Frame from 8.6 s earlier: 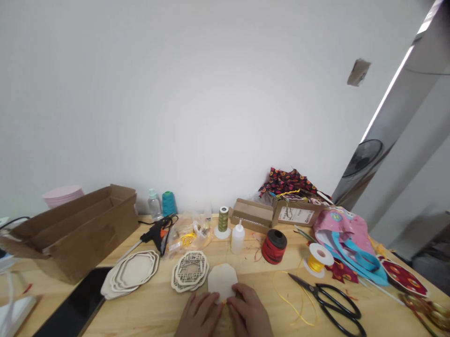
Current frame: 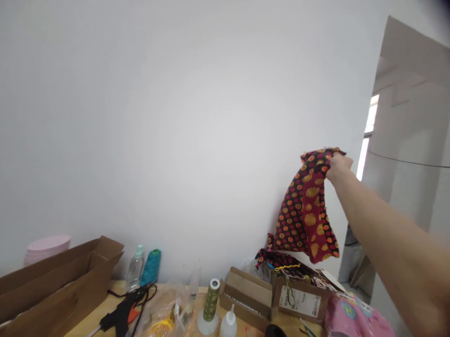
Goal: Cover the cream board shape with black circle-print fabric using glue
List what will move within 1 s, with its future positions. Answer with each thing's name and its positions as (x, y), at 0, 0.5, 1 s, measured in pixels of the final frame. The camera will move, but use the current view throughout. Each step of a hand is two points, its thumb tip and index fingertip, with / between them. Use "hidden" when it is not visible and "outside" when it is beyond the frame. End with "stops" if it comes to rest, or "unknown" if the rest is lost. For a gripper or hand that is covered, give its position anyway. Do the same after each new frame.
black circle-print and red fabric bunch: (307, 208) (274, 237) outside
right hand: (323, 146)/(326, 145) (270, 91)/(241, 86) outside

